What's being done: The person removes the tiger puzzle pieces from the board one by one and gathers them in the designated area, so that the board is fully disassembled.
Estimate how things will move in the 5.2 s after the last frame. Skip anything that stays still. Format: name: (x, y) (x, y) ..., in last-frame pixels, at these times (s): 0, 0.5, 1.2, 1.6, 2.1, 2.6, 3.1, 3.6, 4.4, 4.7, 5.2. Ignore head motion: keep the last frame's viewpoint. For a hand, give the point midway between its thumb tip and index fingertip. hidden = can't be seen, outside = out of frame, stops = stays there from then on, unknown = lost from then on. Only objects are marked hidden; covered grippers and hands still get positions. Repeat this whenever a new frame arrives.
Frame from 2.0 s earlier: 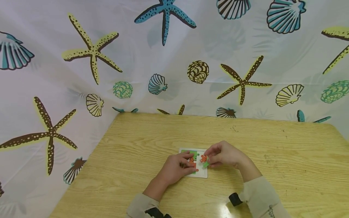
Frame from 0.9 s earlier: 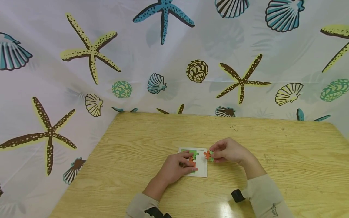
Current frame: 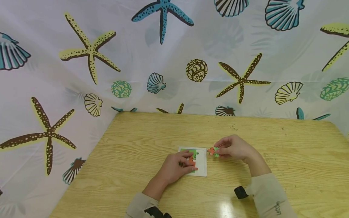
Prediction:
orange and green corner puzzle piece: (214, 151) (217, 150) (223, 151) (226, 150) (229, 150) (232, 151) (235, 151) stops
right hand: (202, 145) (205, 143) (209, 143) (212, 143) (215, 143) (217, 143) (221, 144) (222, 147) (223, 148) (222, 147) (221, 145)

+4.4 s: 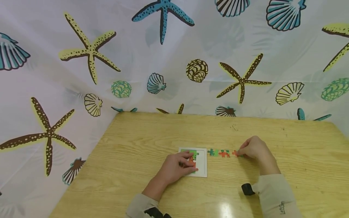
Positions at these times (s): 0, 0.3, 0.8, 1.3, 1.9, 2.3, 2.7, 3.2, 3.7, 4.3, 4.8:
left hand: (184, 162) (183, 160) (183, 156) (180, 155) (179, 154) stops
right hand: (223, 149) (223, 148) (221, 146) (218, 144) (215, 144) (213, 144) (212, 144) (210, 144) (208, 145) (202, 146) (197, 147)

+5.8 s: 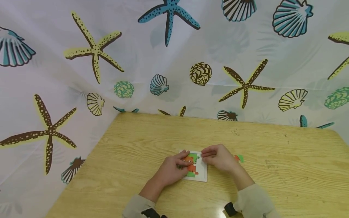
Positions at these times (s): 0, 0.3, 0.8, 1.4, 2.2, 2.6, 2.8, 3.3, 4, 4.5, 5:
mostly green edge puzzle piece: (193, 157) (193, 157) (193, 157) (193, 157) (199, 155) (204, 155) (206, 155) (209, 159) (213, 163) (214, 166) (214, 167)
right hand: (191, 151) (189, 151) (188, 150) (186, 152) (191, 148) (195, 148) (197, 149) (200, 153) (203, 157) (204, 159) (203, 161)

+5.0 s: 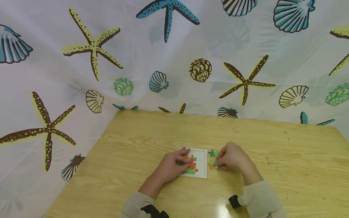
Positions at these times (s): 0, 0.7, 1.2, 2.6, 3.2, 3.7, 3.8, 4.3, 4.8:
right hand: (203, 158) (203, 158) (203, 157) (189, 153) (185, 153) (184, 153) (184, 153) (184, 152) (187, 149)

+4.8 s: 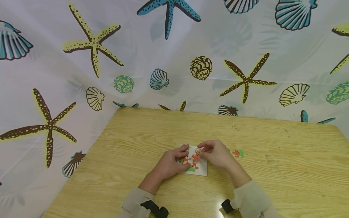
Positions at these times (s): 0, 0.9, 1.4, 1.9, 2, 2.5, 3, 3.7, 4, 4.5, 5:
orange tiger center puzzle piece: (197, 156) (200, 152) (203, 153) (207, 154) (208, 154) (212, 154) (217, 153) (224, 156) (226, 158) (230, 160) (230, 162)
right hand: (188, 147) (193, 147) (195, 146) (198, 148) (199, 148) (202, 147) (207, 147) (213, 149) (215, 151) (219, 153) (219, 155)

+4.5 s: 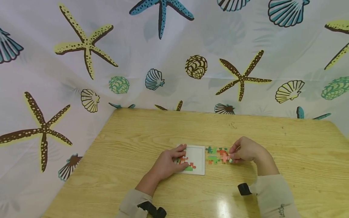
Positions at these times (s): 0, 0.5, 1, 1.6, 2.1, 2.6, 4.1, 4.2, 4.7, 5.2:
right hand: (216, 152) (216, 154) (217, 155) (217, 157) (213, 152) (209, 149) (197, 150) (196, 151) (192, 152) (189, 157)

